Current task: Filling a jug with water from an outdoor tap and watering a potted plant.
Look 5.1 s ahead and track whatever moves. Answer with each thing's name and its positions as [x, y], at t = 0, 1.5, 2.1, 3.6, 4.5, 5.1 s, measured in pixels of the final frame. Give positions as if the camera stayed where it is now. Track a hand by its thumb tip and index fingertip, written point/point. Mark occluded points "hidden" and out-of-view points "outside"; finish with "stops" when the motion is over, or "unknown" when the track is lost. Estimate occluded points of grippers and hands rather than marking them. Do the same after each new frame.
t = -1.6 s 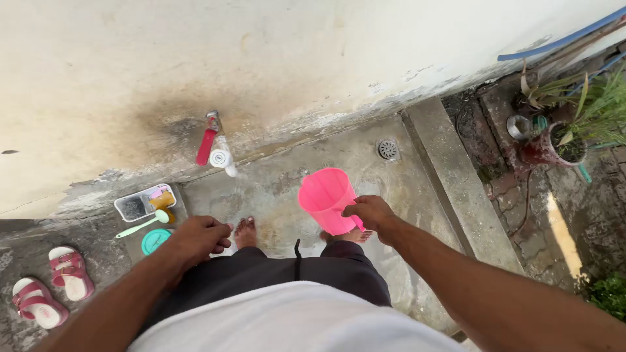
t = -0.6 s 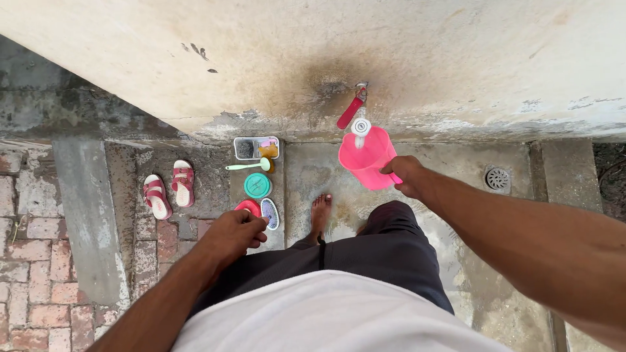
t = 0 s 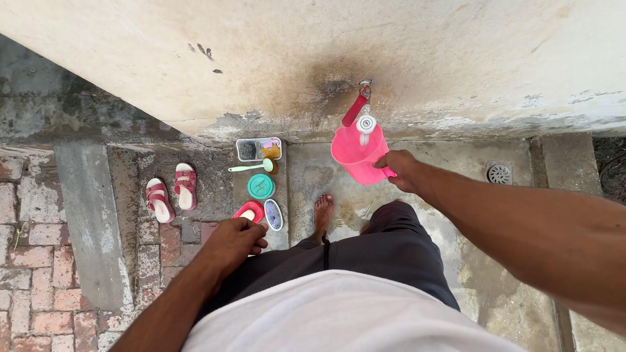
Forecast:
pink plastic jug: [361, 154] [362, 159] [362, 156] [357, 157] [475, 253] [565, 347]
left hand: [266, 225]/[264, 238] [266, 230]/[266, 244] [266, 229]/[266, 242] [274, 223]/[273, 236] [380, 215]/[370, 220] [509, 256]/[492, 254]
right hand: [376, 164]/[378, 160] [373, 160]/[373, 157] [371, 158]/[374, 155] [370, 165]/[371, 165] [460, 269]/[459, 266] outside

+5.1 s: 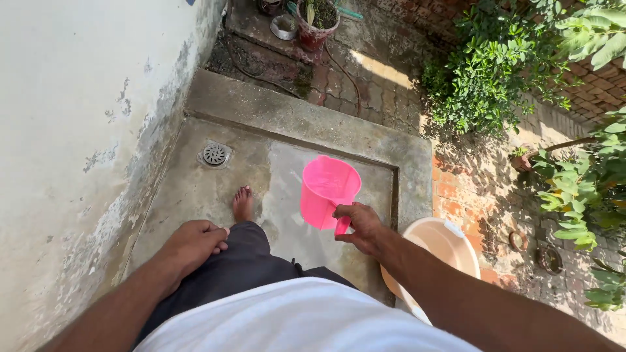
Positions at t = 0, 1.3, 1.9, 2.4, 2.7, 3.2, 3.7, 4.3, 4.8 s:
pink plastic jug: [329, 192] [367, 15] outside outside outside outside outside outside outside
left hand: [227, 231]/[226, 243] [290, 48]/[289, 60] [296, 37]/[296, 48] [294, 32]/[292, 45] [291, 33]/[288, 45] [295, 31]/[295, 43] stops
right hand: [335, 215]/[340, 206] [375, 11]/[380, 19] outside outside outside outside outside outside outside

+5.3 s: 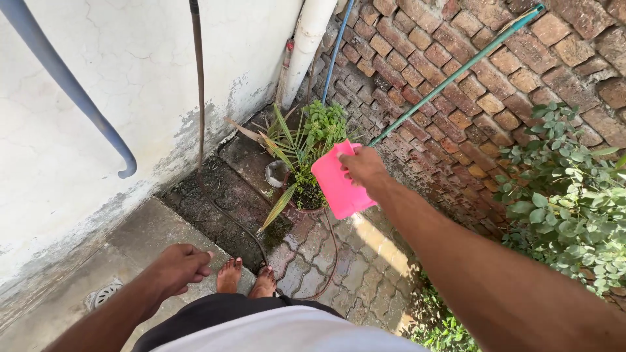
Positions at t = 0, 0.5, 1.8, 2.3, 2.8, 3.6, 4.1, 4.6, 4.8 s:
pink plastic jug: [341, 182] [341, 242] [202, 290] outside outside outside outside outside outside
left hand: [210, 253]/[206, 265] [191, 274]/[191, 285] outside outside outside unknown
right hand: [339, 157]/[341, 164] [342, 225]/[346, 231] [203, 295]/[217, 277] outside outside outside outside outside outside

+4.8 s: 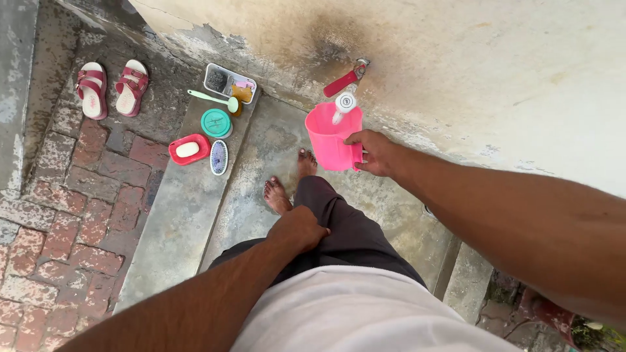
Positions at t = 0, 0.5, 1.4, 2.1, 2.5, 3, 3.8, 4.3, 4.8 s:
pink plastic jug: [334, 136] [328, 135] [340, 140] [345, 141] [350, 142] [346, 142] [366, 147] [375, 147] [374, 144]
left hand: [331, 230]/[311, 236] [333, 215]/[325, 219] [359, 227]/[344, 230] [259, 229]/[256, 248] [278, 228]/[275, 239] [280, 219]/[275, 229] [273, 226]/[273, 243] [278, 232]/[276, 248] [279, 232]/[278, 248]
right hand: [347, 141]/[348, 138] [344, 140]/[344, 137] [350, 145]/[351, 144] [357, 144]/[358, 144] [361, 144]/[362, 145] [362, 148]/[360, 146] [375, 144]/[372, 151] [388, 146]/[382, 151] [384, 140]/[384, 146]

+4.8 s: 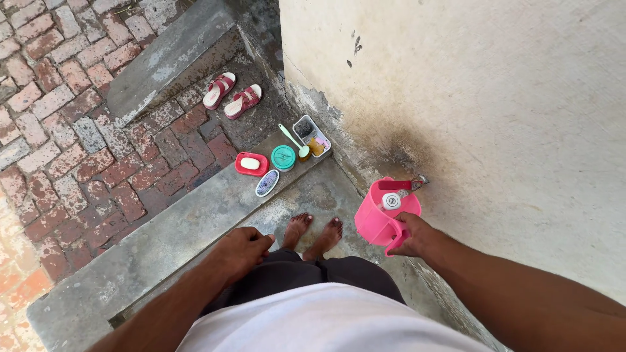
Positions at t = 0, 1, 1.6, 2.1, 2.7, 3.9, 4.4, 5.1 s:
pink plastic jug: [385, 214] [385, 224] [377, 250] [398, 311] outside outside outside outside
left hand: [272, 236]/[264, 252] [273, 234]/[263, 250] [273, 228]/[261, 241] [289, 242]/[274, 249] [387, 311]/[369, 300] outside outside outside
right hand: [396, 214]/[394, 221] [394, 228]/[396, 235] [385, 261]/[386, 266] [403, 337]/[396, 340] outside outside outside outside

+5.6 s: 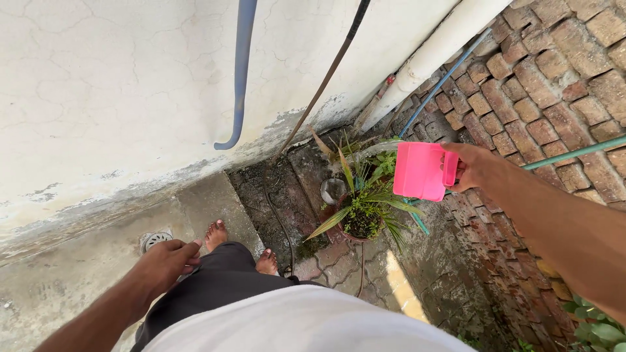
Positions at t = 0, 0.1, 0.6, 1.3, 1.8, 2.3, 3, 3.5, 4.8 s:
pink plastic jug: [423, 171] [426, 169] [440, 155] [422, 192] [431, 258] [435, 223] [140, 264] [176, 262] outside
left hand: [196, 242]/[200, 258] [199, 243]/[198, 259] [201, 251]/[201, 264] [201, 250]/[201, 262] [195, 243]/[195, 257] [174, 270]/[176, 286] outside outside outside
right hand: [442, 147]/[445, 156] [446, 144]/[449, 153] [458, 136]/[462, 142] [445, 181]/[446, 183] [427, 229]/[447, 226] [413, 197]/[436, 202] [165, 247]/[170, 241] [165, 257]/[179, 251] outside

